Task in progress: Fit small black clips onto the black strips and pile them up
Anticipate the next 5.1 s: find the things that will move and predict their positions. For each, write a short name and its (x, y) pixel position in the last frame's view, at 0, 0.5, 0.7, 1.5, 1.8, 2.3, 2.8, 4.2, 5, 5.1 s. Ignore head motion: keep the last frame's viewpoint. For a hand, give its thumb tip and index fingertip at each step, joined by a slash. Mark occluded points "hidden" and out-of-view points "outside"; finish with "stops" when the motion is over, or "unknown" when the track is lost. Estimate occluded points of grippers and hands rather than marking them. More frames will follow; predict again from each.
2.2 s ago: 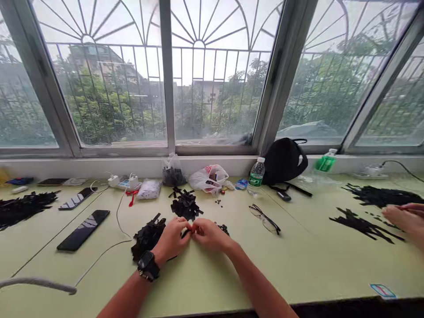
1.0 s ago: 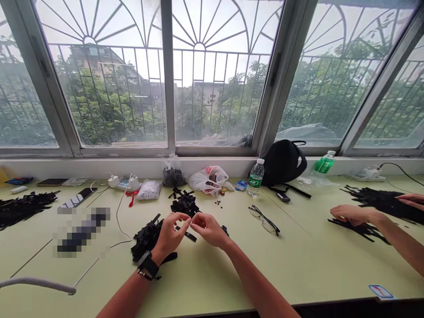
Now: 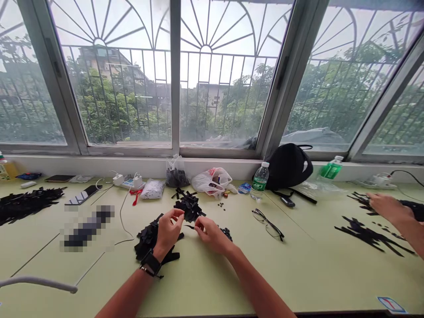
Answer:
black strip: hidden hidden hidden (179, 236) (180, 236) (183, 230) (194, 222) (195, 230) (190, 217) (190, 218)
left hand: (183, 215)/(185, 215) (182, 213)/(184, 214) (182, 213)/(184, 213) (181, 213)/(182, 213) (178, 212)/(179, 211) (184, 213)/(184, 213) (194, 221)/(195, 222) (199, 227)/(198, 224) (193, 218)/(194, 222) (192, 216)/(191, 222)
right hand: (198, 229)/(197, 231) (200, 220)/(195, 212) (200, 220)/(196, 214) (189, 217)/(187, 214) (185, 238)/(181, 234) (189, 233)/(189, 233) (196, 221)/(197, 220) (200, 217)/(199, 215) (219, 231)/(218, 232) (219, 233)/(219, 233)

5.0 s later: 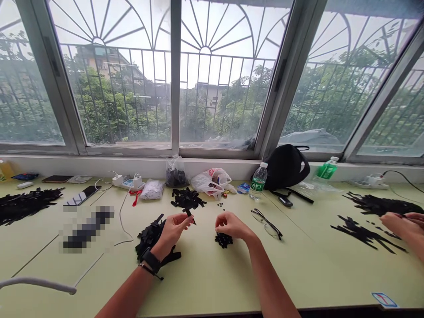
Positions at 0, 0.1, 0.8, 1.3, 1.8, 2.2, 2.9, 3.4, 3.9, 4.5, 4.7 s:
black strip: (190, 217) (190, 218) (190, 220) (194, 231) (200, 222) (195, 217) (197, 219) (195, 216) (200, 219) stops
small black clip: hidden (217, 231) (203, 224) (196, 221) (196, 235) stops
left hand: (194, 218)/(194, 222) (192, 216)/(191, 222) (192, 219)/(188, 214) (196, 232)/(195, 225) (199, 226)/(200, 227) (191, 216)/(189, 225) (197, 222)/(197, 229) (194, 218)/(192, 229) (199, 224)/(196, 237) (192, 216)/(195, 224) (196, 221)/(196, 236)
right hand: (219, 231)/(218, 232) (219, 233)/(219, 233) (205, 225)/(204, 226) (196, 222)/(197, 227) (195, 223)/(198, 233) (202, 213)/(204, 223) (199, 215)/(202, 226) (193, 227)/(199, 239) (194, 220)/(201, 236) (196, 217)/(200, 230) (192, 222)/(195, 235)

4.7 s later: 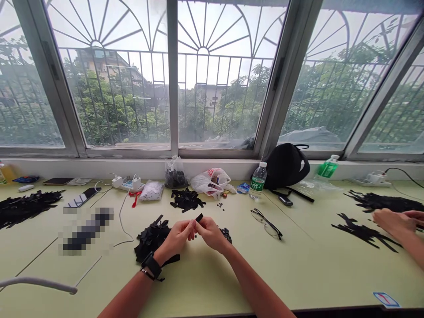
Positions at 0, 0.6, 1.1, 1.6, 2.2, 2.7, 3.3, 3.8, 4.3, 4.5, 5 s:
black strip: (198, 219) (192, 226) (195, 222) (194, 227) (193, 233) (194, 234) (195, 235) (194, 228) (194, 236) stops
left hand: (195, 221)/(195, 236) (192, 219)/(194, 222) (194, 222)/(192, 232) (194, 226)/(190, 235) (193, 232)/(190, 236) (192, 233)/(190, 237) (193, 234)/(194, 235) (195, 225)/(196, 227) (194, 234)/(193, 233) stops
right hand: (191, 222)/(194, 235) (198, 216)/(201, 228) (197, 217)/(200, 227) (198, 226)/(203, 231) (199, 233)/(202, 237) (199, 234)/(201, 236) (199, 232)/(200, 232) (197, 224)/(201, 232) (196, 233)/(202, 237) stops

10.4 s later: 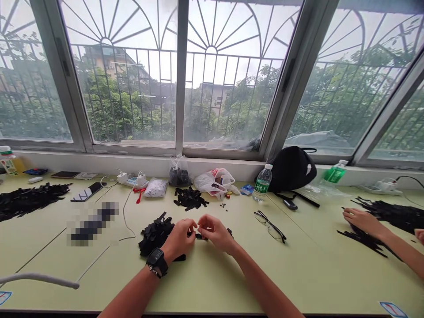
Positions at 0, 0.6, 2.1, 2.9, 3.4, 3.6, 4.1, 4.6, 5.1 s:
black strip: (198, 236) (197, 235) (193, 225) (192, 223) hidden hidden hidden hidden hidden
black strip: (179, 258) (179, 258) (179, 258) (179, 258) (179, 258) (175, 254) (182, 234) (194, 223) (195, 217)
left hand: (194, 233)/(198, 232) (193, 233)/(198, 232) (195, 218)/(195, 218) (183, 207)/(189, 214) (179, 207)/(186, 215) (180, 207)/(187, 215) (180, 207)/(186, 214) (194, 215)/(195, 218) (186, 208)/(190, 215)
right hand: (198, 229)/(200, 227) (198, 236)/(201, 231) (193, 221)/(194, 221) (193, 218)/(191, 223) (183, 248)/(180, 235) (179, 257)/(175, 245) (182, 227)/(184, 227) (192, 217)/(191, 217) (202, 217)/(202, 219)

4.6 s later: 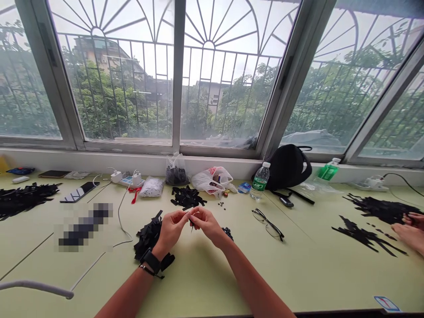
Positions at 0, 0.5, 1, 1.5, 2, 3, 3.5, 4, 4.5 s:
black strip: (192, 223) (193, 216) (195, 213) (194, 220) (189, 219) stops
small black clip: hidden hidden hidden hidden hidden (219, 226) (204, 234) (205, 240) (205, 240)
small black clip: hidden hidden hidden hidden hidden hidden hidden (218, 229) (202, 226)
left hand: (192, 215)/(193, 218) (184, 208)/(187, 214) (194, 221)/(194, 215) (193, 222)/(191, 219) (191, 220)/(188, 216) stops
right hand: (190, 217)/(189, 217) (200, 216)/(200, 218) (200, 212)/(199, 225) (196, 220)/(196, 227) (223, 226)/(221, 227) (220, 224)/(221, 226) (205, 231)/(204, 233) (222, 229)/(220, 230) (205, 228)/(203, 230)

